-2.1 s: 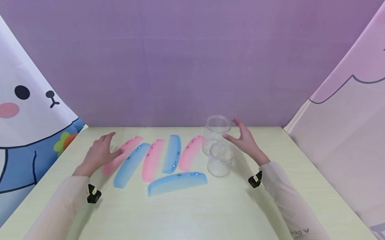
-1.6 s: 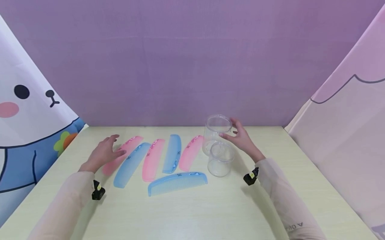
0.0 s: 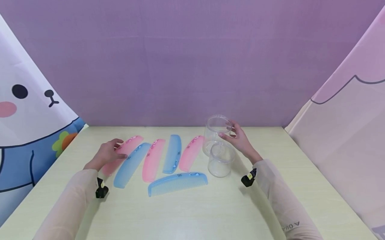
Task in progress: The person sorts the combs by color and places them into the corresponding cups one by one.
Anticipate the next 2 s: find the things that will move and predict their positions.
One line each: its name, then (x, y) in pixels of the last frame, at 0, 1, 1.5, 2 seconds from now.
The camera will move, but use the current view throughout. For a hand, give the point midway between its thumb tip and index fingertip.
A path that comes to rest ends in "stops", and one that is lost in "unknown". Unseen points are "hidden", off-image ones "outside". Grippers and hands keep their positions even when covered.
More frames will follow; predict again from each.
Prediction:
pink comb: (122, 154) (121, 153) (120, 150) (125, 143)
left hand: (124, 149) (119, 143) (118, 140) (123, 134)

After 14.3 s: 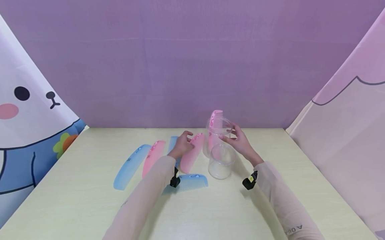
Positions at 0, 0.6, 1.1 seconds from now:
pink comb: (192, 153) (193, 147) (193, 138)
left hand: (192, 140) (191, 136) (190, 127)

